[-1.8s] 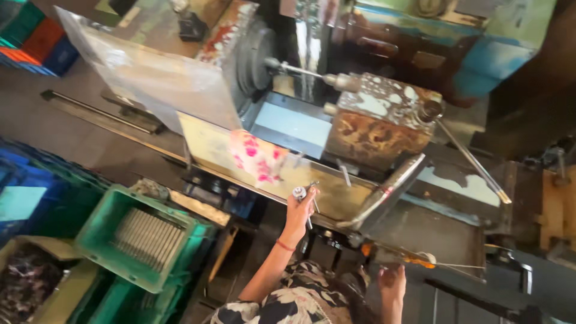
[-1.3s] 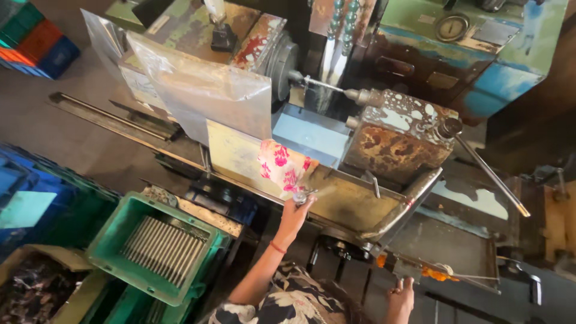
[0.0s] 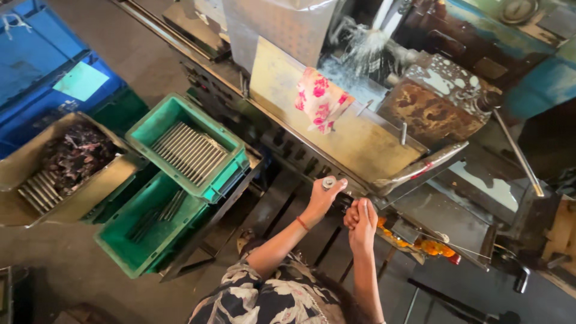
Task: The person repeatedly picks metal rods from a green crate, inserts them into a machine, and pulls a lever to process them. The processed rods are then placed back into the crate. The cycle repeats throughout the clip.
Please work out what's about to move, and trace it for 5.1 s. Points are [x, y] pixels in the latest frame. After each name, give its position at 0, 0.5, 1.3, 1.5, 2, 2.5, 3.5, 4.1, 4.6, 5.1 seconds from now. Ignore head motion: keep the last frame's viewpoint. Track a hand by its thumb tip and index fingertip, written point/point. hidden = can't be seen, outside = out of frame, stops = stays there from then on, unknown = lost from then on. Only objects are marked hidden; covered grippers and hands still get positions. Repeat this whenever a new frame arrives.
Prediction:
steel rod: [328, 184] [285, 181] [245, 151] [227, 150] hidden hidden hidden hidden hidden hidden
steel rod: hidden hidden hidden hidden hidden hidden [157, 190] [284, 171] [304, 191] [283, 194]
ring-shaped metal drive clamp: [329, 183] [288, 180] [268, 124] [286, 130] [288, 160] [285, 183] [278, 181] [293, 166] [313, 193] [313, 177]
left hand: [345, 182]/[335, 193] [302, 174]/[284, 180] [252, 150]/[246, 153] [229, 152]/[228, 149] [217, 177]/[219, 175] [175, 217]/[166, 217] [170, 196]/[171, 196] [285, 177]/[292, 157] [308, 201]/[313, 184] [320, 181]/[316, 181]
right hand: [363, 201]/[355, 206] [315, 176]/[307, 179] [286, 136]/[286, 138] [305, 144]/[304, 142] [302, 173]/[302, 170] [298, 194]/[299, 192] [291, 194]/[292, 190] [309, 181]/[309, 175] [332, 199]/[325, 205] [325, 195]/[328, 193]

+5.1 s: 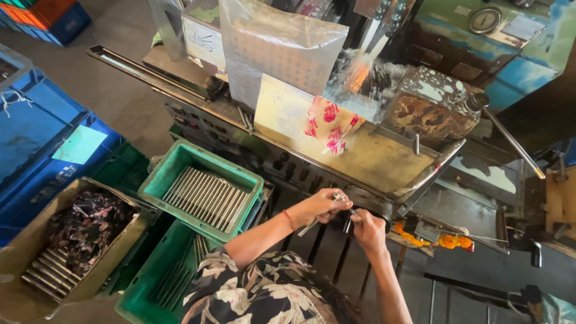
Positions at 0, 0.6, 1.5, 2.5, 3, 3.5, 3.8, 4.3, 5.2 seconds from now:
long steel tailstock lever: [513, 142] [513, 142] [513, 142] [506, 145] [505, 147] [505, 147] [499, 151] [501, 147] [505, 146]
steel rod: hidden hidden hidden hidden hidden [361, 60] [361, 69] [374, 61] [358, 68]
steel rod: [315, 221] [366, 212] [356, 174] [363, 89] [360, 91] [359, 88] [362, 86] [379, 67] [361, 68]
ring-shaped metal drive clamp: [339, 199] [369, 211] [360, 171] hidden hidden hidden hidden [366, 48] [347, 57]
ring-shaped metal drive clamp: hidden hidden hidden hidden hidden [345, 55] [347, 59] [360, 47] [342, 59]
left hand: [350, 203]/[344, 203] [387, 218]/[380, 214] [379, 172]/[372, 172] [370, 48]/[365, 50] [368, 51]/[365, 54] [367, 50]/[356, 48] [367, 52]/[359, 50] [385, 44]/[372, 40] [366, 54]/[351, 46]
right hand: [353, 215]/[356, 211] [388, 233]/[384, 225] [383, 193]/[381, 205] [534, 153]/[530, 169] [540, 164]/[531, 177] [541, 167]/[532, 177] [532, 174]/[526, 185] [540, 167]/[531, 179] [548, 167]/[533, 181]

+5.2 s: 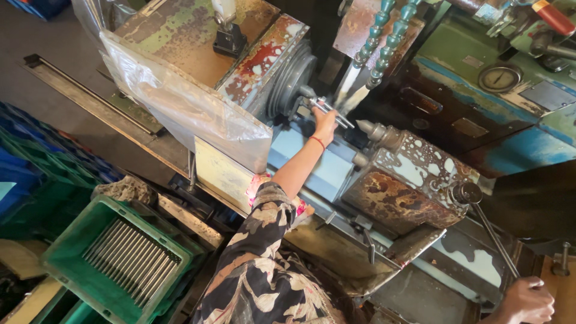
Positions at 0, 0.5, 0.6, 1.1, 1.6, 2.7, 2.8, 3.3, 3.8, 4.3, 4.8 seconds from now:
steel rod: [331, 118] [333, 110] [333, 110] [332, 114] [318, 224] [283, 226] [275, 235] [286, 292] [216, 269] [236, 258] [226, 261]
ring-shaped metal drive clamp: [312, 104] [312, 100] [310, 99] [307, 149] [302, 208] [251, 217] [257, 225] [287, 262] [213, 248] [236, 240] [225, 241]
flat metal snap gauge: [370, 250] [370, 250] [370, 250] [370, 250] [371, 241] [373, 266] [386, 253] [378, 248] stops
left hand: [341, 103]/[326, 89] [344, 94]/[322, 81] [343, 93]/[322, 81] [336, 75]/[330, 77] [304, 199]/[315, 182] [262, 200]/[264, 203] [264, 209]/[265, 214] [301, 268]/[307, 266] [225, 242]/[226, 247] [246, 236]/[248, 242] [235, 239]/[236, 247]
right hand: [547, 279]/[526, 291] [531, 282]/[521, 289] [534, 285]/[521, 294] [459, 276]/[475, 280] [369, 238]/[368, 234] [372, 257]/[376, 263] [384, 247]/[388, 251] [314, 281]/[313, 271] [339, 284]/[324, 273] [351, 284]/[345, 277] [357, 269]/[352, 267]

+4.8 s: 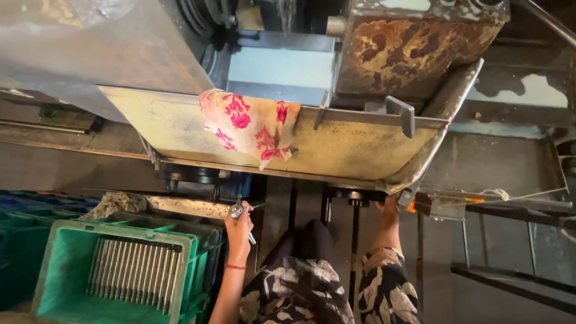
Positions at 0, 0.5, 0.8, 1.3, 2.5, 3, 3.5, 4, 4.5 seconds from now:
steel rod: [247, 230] [252, 227] [248, 223] [253, 218] [344, 194] [313, 179] [295, 206] [237, 214] [130, 143]
ring-shaped metal drive clamp: [236, 211] [241, 206] [237, 203] [239, 198] [344, 193] [313, 180] [295, 206] [222, 198] [317, 177]
left hand: [245, 204]/[250, 211] [252, 199]/[256, 207] [247, 195]/[251, 204] [248, 188]/[254, 195] [352, 200]/[347, 190] [334, 175]/[335, 180] [310, 203]/[293, 213] [227, 187]/[234, 185] [144, 142]/[147, 143]
right hand: [389, 177]/[382, 178] [391, 180]/[385, 182] [379, 177]/[387, 177] [372, 180]/[364, 177] [339, 202]/[339, 186] [373, 178]/[359, 193] [330, 181]/[322, 194] [245, 190]/[246, 184] [344, 194]/[345, 190]

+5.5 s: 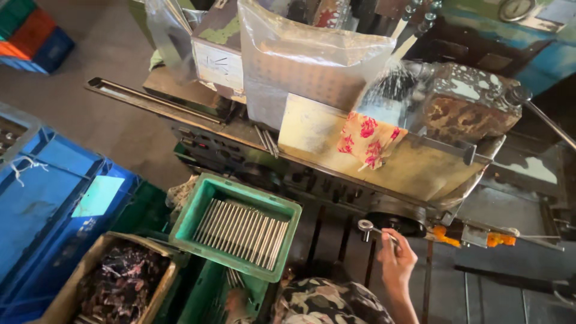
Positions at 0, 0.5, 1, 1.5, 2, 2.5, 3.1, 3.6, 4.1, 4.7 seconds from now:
long steel tailstock lever: [551, 124] [551, 124] [551, 124] [551, 124] [551, 124] [551, 124] [551, 124] [551, 124] [551, 124] [552, 137]
steel rod: hidden [217, 279] [296, 198] [387, 207] [371, 219] [405, 222] [399, 236] [370, 233] [290, 195] [399, 92]
ring-shaped metal drive clamp: [365, 225] [356, 224] [358, 197] [392, 201] [388, 192] [403, 208] [411, 205] [381, 205] hidden hidden
left hand: [238, 276]/[242, 284] [229, 270]/[226, 277] [302, 197]/[302, 196] [400, 206]/[395, 195] [407, 198]/[399, 197] [430, 216]/[418, 211] [431, 213]/[422, 212] [405, 210]/[394, 211] [330, 190]/[327, 175] [398, 55]/[390, 62]
right hand: [385, 236]/[384, 230] [374, 232]/[373, 228] [379, 208]/[377, 202] [419, 214]/[409, 211] [414, 210]/[412, 209] [424, 227]/[422, 217] [432, 242]/[429, 251] [405, 237]/[402, 249] [399, 203]/[413, 213] outside

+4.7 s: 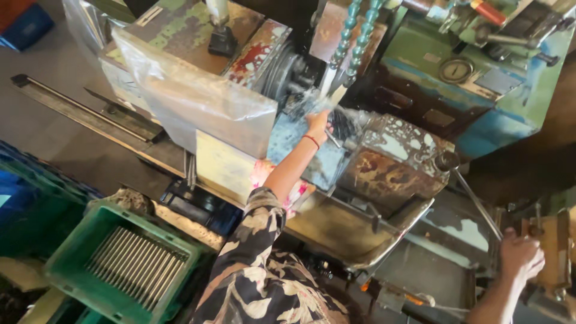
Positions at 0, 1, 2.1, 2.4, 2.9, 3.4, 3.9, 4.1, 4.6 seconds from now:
steel rod: hidden hidden [325, 111] [321, 105] [327, 117] [316, 110] [317, 110] [317, 116] [306, 195]
steel rod: [331, 138] [330, 129] [330, 123] [332, 120] [337, 113] [325, 104] stops
ring-shaped metal drive clamp: hidden hidden [309, 99] [309, 100] [310, 102] [299, 101] [298, 103] [303, 102] [299, 176]
ring-shaped metal drive clamp: hidden hidden hidden [318, 95] [323, 97] [308, 93] [309, 95] [303, 94] [303, 94]
left hand: [333, 100]/[325, 105] [325, 96]/[323, 99] [329, 93]/[322, 91] [338, 88]/[330, 86] [337, 97]/[323, 92] [322, 92]/[306, 88] [322, 90]/[307, 88] [316, 85]/[309, 90] [298, 166]/[309, 180]
right hand: [507, 222]/[512, 239] [516, 235]/[503, 247] [514, 244]/[506, 255] [517, 241]/[511, 249] [521, 236]/[514, 246] [522, 238]/[513, 246] [497, 246]/[498, 252] [476, 254]/[480, 254] [371, 204]/[377, 214]

